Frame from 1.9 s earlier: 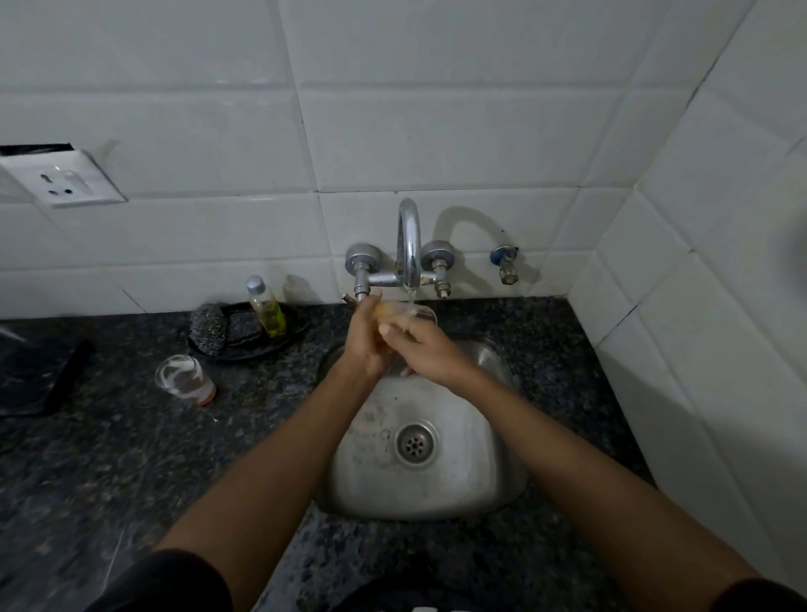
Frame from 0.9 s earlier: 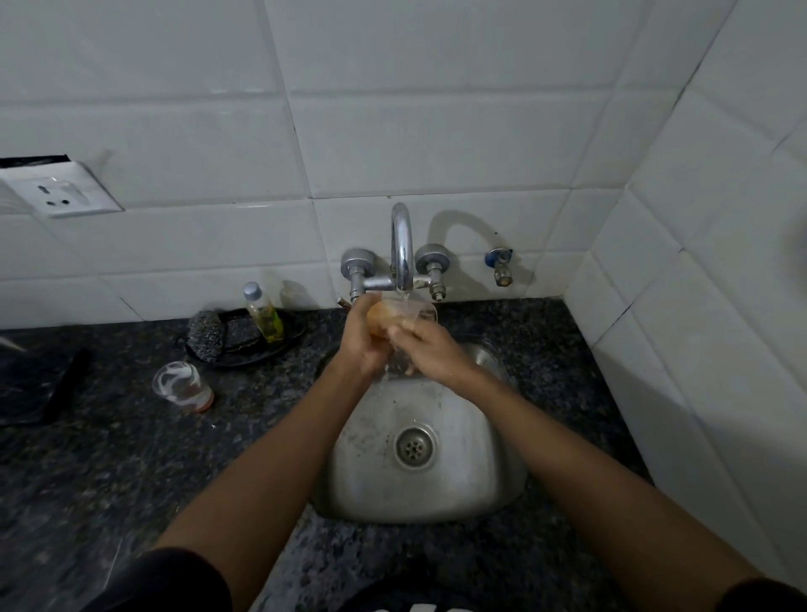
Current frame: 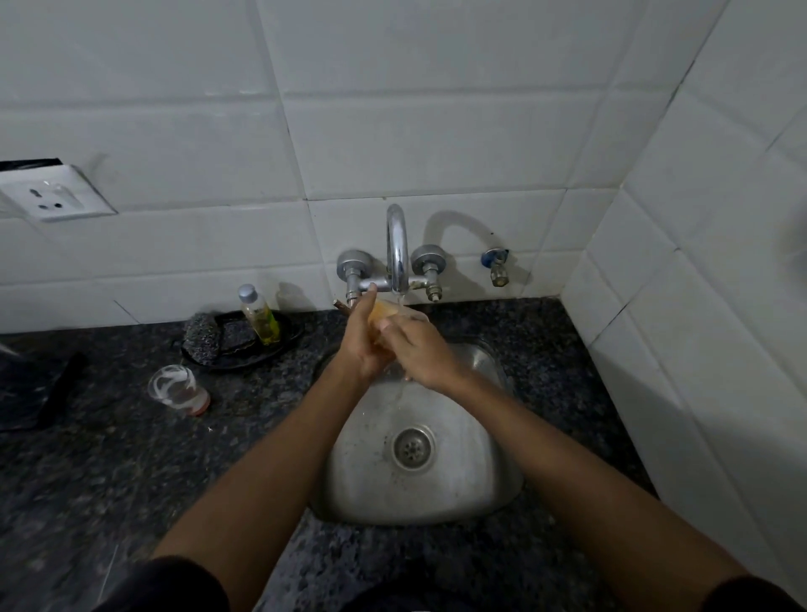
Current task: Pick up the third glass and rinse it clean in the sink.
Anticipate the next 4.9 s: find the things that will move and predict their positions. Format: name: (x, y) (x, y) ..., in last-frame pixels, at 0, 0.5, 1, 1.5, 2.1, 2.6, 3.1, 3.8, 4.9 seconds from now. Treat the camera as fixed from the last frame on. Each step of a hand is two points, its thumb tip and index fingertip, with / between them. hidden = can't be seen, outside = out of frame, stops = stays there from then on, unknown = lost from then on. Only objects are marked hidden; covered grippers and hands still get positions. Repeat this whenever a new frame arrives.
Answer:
clear ribbed drinking glass: (396, 318) (393, 327) (390, 335) (381, 336) (385, 343) (391, 344) (396, 351) (392, 345) (390, 340)
left hand: (380, 290)/(409, 308) (388, 300)/(407, 312) (380, 299)/(384, 309) (375, 296)/(371, 304) (372, 303)/(389, 318) (385, 310)/(409, 320) (391, 307)/(405, 325) (382, 296)/(410, 322) (380, 301)/(410, 315)
right hand: (387, 321)/(379, 336) (398, 309)/(382, 328) (411, 338)/(410, 320) (396, 341)/(383, 317) (404, 338)/(391, 318) (402, 331)/(393, 314) (397, 346)/(387, 326) (396, 346)/(389, 323) (408, 334)/(397, 313)

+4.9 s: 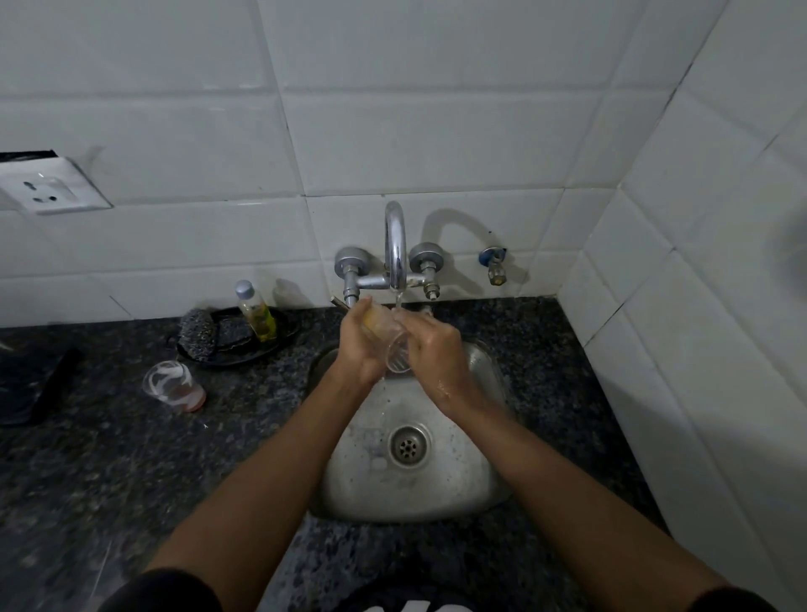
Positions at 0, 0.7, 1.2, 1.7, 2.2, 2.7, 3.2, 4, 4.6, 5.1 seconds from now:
clear ribbed drinking glass: (387, 337) (396, 337) (388, 343) (408, 334) (412, 345) (417, 345) (417, 347) (418, 343) (424, 341) (417, 347)
left hand: (377, 298)/(407, 313) (388, 299)/(406, 311) (375, 304)/(370, 318) (403, 328)/(413, 302) (402, 349)/(407, 316) (402, 346)/(405, 319) (410, 354)/(411, 323) stops
right hand: (405, 331)/(394, 310) (402, 332)/(402, 310) (397, 359)/(392, 328) (400, 366)/(411, 341) (402, 367)/(418, 321) (401, 355)/(416, 337) (409, 370)/(416, 325) (412, 368)/(423, 320) (413, 357)/(427, 323) (406, 369)/(416, 320)

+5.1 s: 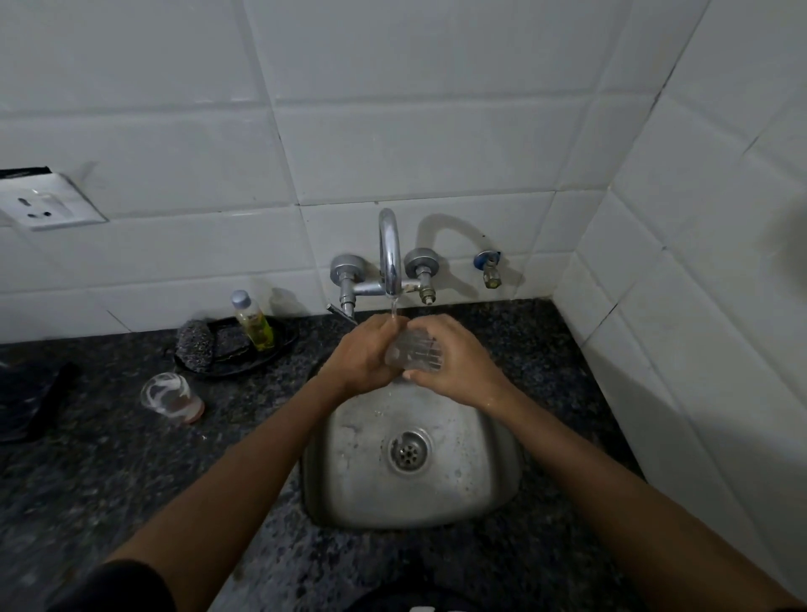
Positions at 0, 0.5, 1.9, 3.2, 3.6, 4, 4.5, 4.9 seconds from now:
clear ribbed drinking glass: (414, 352) (407, 349) (390, 334) (390, 341) (395, 329) (394, 331) (394, 346) (393, 345)
left hand: (410, 360)/(408, 326) (388, 341)/(407, 335) (367, 342)/(393, 333) (387, 333)/(404, 331) (373, 331)/(402, 331) (372, 330)/(402, 329) (385, 328)/(410, 336) (382, 327)/(405, 331)
right hand: (403, 374)/(412, 325) (410, 374)/(404, 330) (395, 366)/(397, 354) (407, 364)/(402, 352) (396, 359)/(394, 343) (394, 359)/(393, 348) (408, 350)/(398, 354) (404, 354)/(392, 350)

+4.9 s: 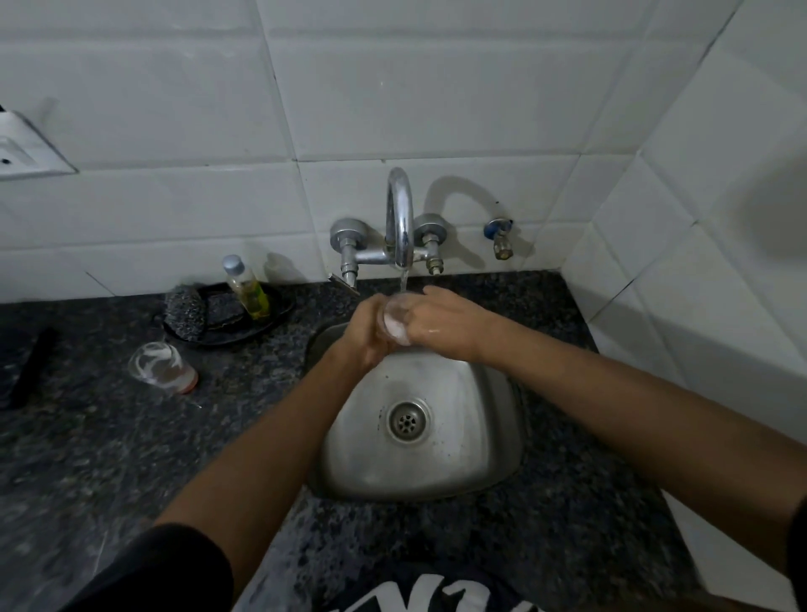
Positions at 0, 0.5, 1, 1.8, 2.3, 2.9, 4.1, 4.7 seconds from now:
clear ribbed drinking glass: (398, 319) (399, 309) (394, 323) (390, 338) (402, 336) (409, 337) (393, 334) (396, 338)
left hand: (386, 299)/(411, 305) (377, 302)/(413, 304) (384, 300)/(414, 309) (388, 306)/(392, 313) (364, 282)/(349, 288) (356, 286)/(347, 271) (348, 337)/(333, 309) (355, 346)/(341, 318)
right hand: (411, 329)/(398, 325) (392, 339)/(391, 314) (410, 330)/(393, 334) (377, 358)/(401, 328) (386, 359)/(411, 318) (389, 358)/(405, 315) (371, 344)/(396, 304) (371, 345)/(401, 306)

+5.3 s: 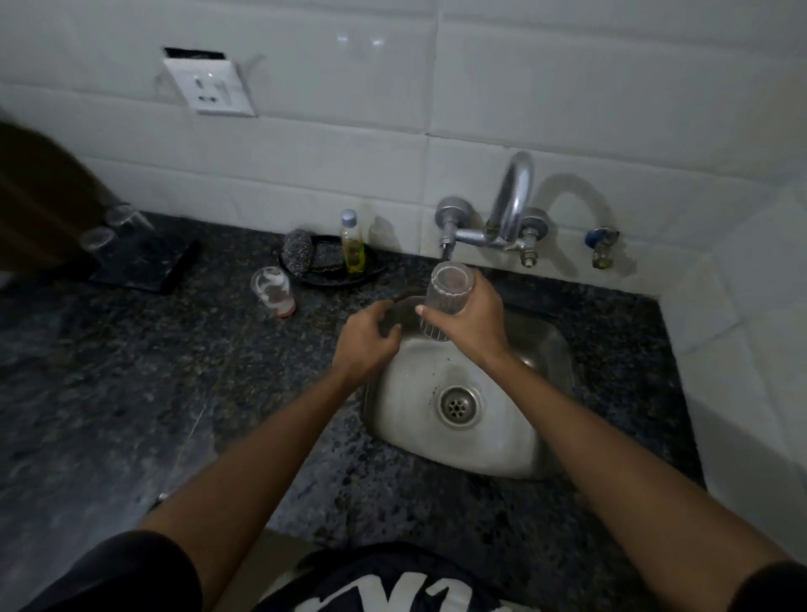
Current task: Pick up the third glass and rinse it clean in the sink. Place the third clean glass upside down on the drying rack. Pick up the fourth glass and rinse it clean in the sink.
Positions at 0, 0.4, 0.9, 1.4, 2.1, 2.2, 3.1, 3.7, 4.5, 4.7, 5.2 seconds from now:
clear ribbed drinking glass: (445, 300) (265, 269) (160, 233) stops
soapy drinking glass with orange residue: (274, 291) (274, 291) (274, 291) (274, 291) (274, 291) (274, 291) (274, 292) (389, 302) (489, 264) (485, 264) (483, 272)
left hand: (398, 329)/(393, 305) (234, 348)/(221, 333) (137, 317)/(102, 308) (137, 320)/(103, 311) (135, 319)/(102, 309) (135, 320)/(104, 310) (253, 344)/(238, 321) (345, 313)/(336, 287) (440, 249)/(444, 261) (442, 248)/(447, 259) (474, 259)/(495, 281)
right hand: (417, 309)/(446, 278) (230, 282)/(261, 248) (119, 240)/(154, 216) (129, 245)/(147, 212) (127, 246)/(147, 214) (130, 245)/(152, 212) (255, 305)/(264, 270) (364, 313)/(390, 280) (471, 273)/(494, 242) (464, 274)/(490, 244) (471, 282)/(493, 256)

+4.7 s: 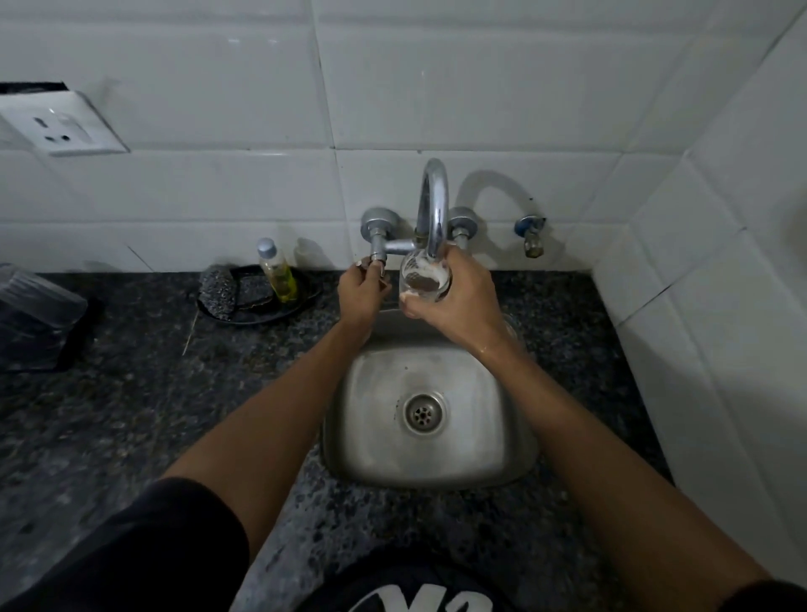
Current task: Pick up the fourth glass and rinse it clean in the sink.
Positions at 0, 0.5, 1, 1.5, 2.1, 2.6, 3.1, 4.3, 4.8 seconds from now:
soapy drinking glass with orange residue: (424, 279) (424, 286) (423, 281) (425, 284) (432, 282) (426, 275) (441, 277) (428, 278) (415, 290)
left hand: (378, 265)/(386, 275) (412, 274)/(438, 294) (407, 260)/(433, 273) (414, 268)/(432, 276) (417, 258)/(438, 273) (414, 260)/(436, 264) (418, 253)/(450, 266) (420, 253)/(439, 266) (411, 269)/(423, 274)
right hand: (403, 297)/(425, 260) (412, 304)/(430, 272) (423, 300)/(414, 289) (421, 310)/(413, 295) (413, 300)/(417, 301) (413, 289)/(413, 305) (420, 293)/(417, 289) (415, 292)/(407, 282) (425, 276)/(407, 283)

